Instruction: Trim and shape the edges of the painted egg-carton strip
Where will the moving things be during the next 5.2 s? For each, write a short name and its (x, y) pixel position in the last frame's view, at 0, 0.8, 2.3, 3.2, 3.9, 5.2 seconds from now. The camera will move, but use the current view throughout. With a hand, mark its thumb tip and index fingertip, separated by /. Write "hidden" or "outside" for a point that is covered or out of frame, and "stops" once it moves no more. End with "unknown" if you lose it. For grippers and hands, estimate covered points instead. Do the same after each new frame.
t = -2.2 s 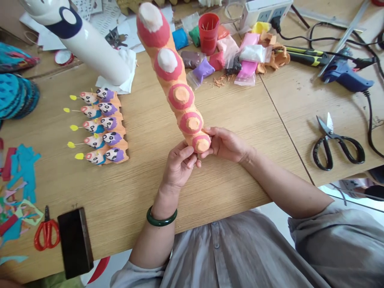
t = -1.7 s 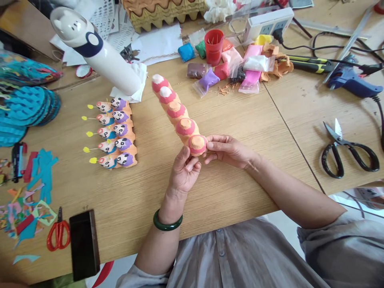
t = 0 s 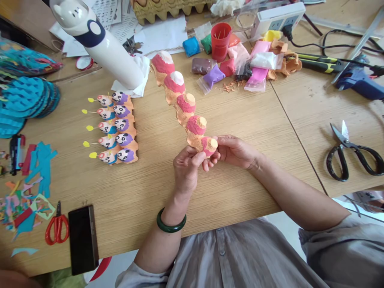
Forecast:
pink-and-orange egg-carton strip: (185, 106) (186, 106) (178, 107) (166, 121) (162, 127) (178, 108)
left hand: (205, 149)/(202, 158) (204, 148)/(203, 161) (196, 143)/(208, 154) (199, 144)/(207, 145) (205, 148)/(203, 154) (198, 143)/(205, 152)
right hand: (210, 137)/(212, 150) (208, 138)/(211, 150) (215, 137)/(216, 147) (213, 136)/(210, 152) (207, 149)/(208, 157) (208, 141)/(214, 157)

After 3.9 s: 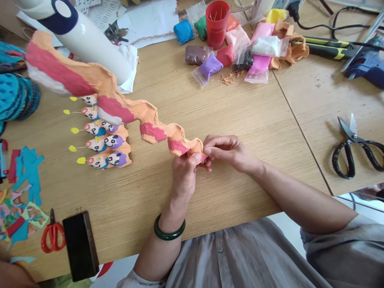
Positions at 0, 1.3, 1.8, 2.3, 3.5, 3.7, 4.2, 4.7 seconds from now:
pink-and-orange egg-carton strip: (154, 128) (171, 105) (162, 104) (172, 99) (185, 120) (189, 130) stops
left hand: (203, 150)/(201, 155) (194, 145)/(202, 154) (184, 141)/(188, 150) (185, 143)/(192, 150) (185, 151)/(188, 156) (190, 163)/(192, 167) (182, 193)/(179, 180) (183, 195)/(183, 184)
right hand: (204, 152)/(206, 160) (205, 143)/(212, 159) (213, 128)/(218, 141) (209, 133)/(210, 138) (223, 118)/(219, 127) (219, 120)/(216, 128) (230, 100)/(229, 98) (218, 122)/(206, 118)

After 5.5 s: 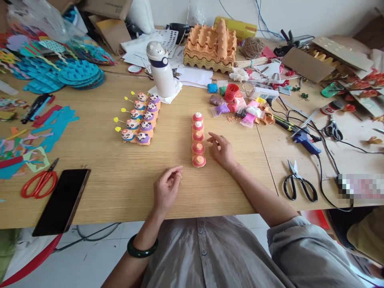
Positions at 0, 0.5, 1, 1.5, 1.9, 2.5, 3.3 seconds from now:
pink-and-orange egg-carton strip: (198, 138) (204, 139) (202, 140) (200, 143) (196, 147) (198, 145) (195, 149)
left hand: (180, 170)/(181, 167) (198, 141)/(194, 134) (198, 140)/(197, 134) (200, 145)/(194, 131) (197, 152)/(191, 128) (198, 150)/(193, 128) (195, 154)/(192, 130)
right hand: (213, 142)/(205, 134) (206, 141)/(205, 133) (208, 141)/(205, 131) (204, 144)/(201, 134) (200, 148)/(195, 139) (202, 147)/(197, 137) (198, 150)/(193, 141)

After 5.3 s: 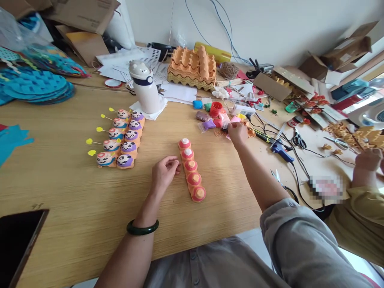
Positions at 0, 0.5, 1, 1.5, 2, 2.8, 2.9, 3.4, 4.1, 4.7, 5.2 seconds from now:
small bag of red clay: (218, 122) (223, 118) (222, 158) (215, 163) (218, 161) (221, 167) (222, 167) (222, 192) (215, 220) (210, 233) (204, 227)
left hand: (178, 160)/(178, 158) (179, 159)/(178, 158) (186, 157)/(188, 156) (219, 166)/(219, 163) (216, 166)/(217, 171) (215, 170)/(216, 173) (215, 170)/(216, 172) (215, 193)/(220, 182) (212, 223)/(219, 205) (213, 232)/(216, 220) (211, 227)/(209, 214)
right hand: (230, 124)/(228, 126) (234, 113)/(231, 114) (231, 149)/(232, 153) (219, 166)/(216, 165) (216, 171)/(217, 167) (222, 166)/(225, 170) (223, 166)/(224, 170) (231, 189)/(231, 187) (221, 226)/(213, 221) (219, 244)/(213, 241) (232, 217)/(227, 218)

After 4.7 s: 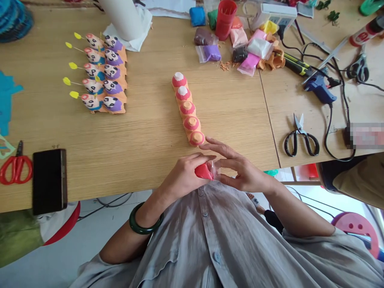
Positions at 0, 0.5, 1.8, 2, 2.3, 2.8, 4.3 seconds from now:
small bag of red clay: (205, 170) (200, 166) (195, 164) (194, 161) (194, 159) (196, 160) (201, 161)
small piece of red clay: hidden (225, 156) (213, 168) (231, 157) (218, 154) (213, 154) hidden
left hand: (211, 172)/(216, 162) (210, 168)/(208, 157) (198, 160)/(203, 150) (197, 158)/(201, 148) (198, 157)/(201, 146) (202, 158)/(203, 146) (206, 163)/(205, 154)
right hand: (213, 180)/(208, 177) (230, 156)/(223, 158) (215, 170)/(216, 172) (233, 154)/(230, 160) (219, 152)/(219, 154) (208, 161)/(211, 157) (205, 157)/(215, 164)

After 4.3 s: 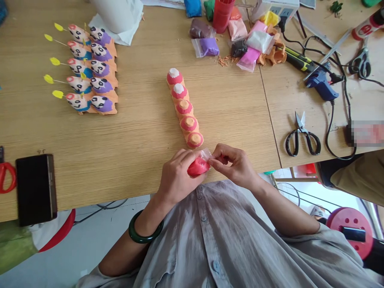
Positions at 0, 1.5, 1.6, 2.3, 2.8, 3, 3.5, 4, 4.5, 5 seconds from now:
small bag of red clay: (199, 165) (236, 44) (232, 45) (192, 132) (194, 139) (194, 137) (212, 65) (222, 33) stops
small piece of red clay: hidden hidden hidden (212, 103) (208, 115) (212, 112) (224, 89) (233, 70) (190, 109) (189, 128)
left hand: (205, 166)/(204, 157) (165, 102)/(175, 114) (166, 102)/(175, 115) (183, 112)/(190, 116) (191, 121)/(192, 130) (190, 121)/(193, 126) (166, 100)/(183, 111) (171, 104)/(181, 112) (183, 114)/(188, 109) (186, 132)/(190, 129)
right hand: (204, 161)/(215, 167) (245, 40)/(245, 48) (244, 33)/(244, 39) (195, 112)/(203, 116) (191, 123)/(200, 125) (191, 122)/(203, 125) (224, 52)/(235, 66) (230, 58)/(230, 54) (197, 104)/(197, 105) (194, 118)/(193, 129)

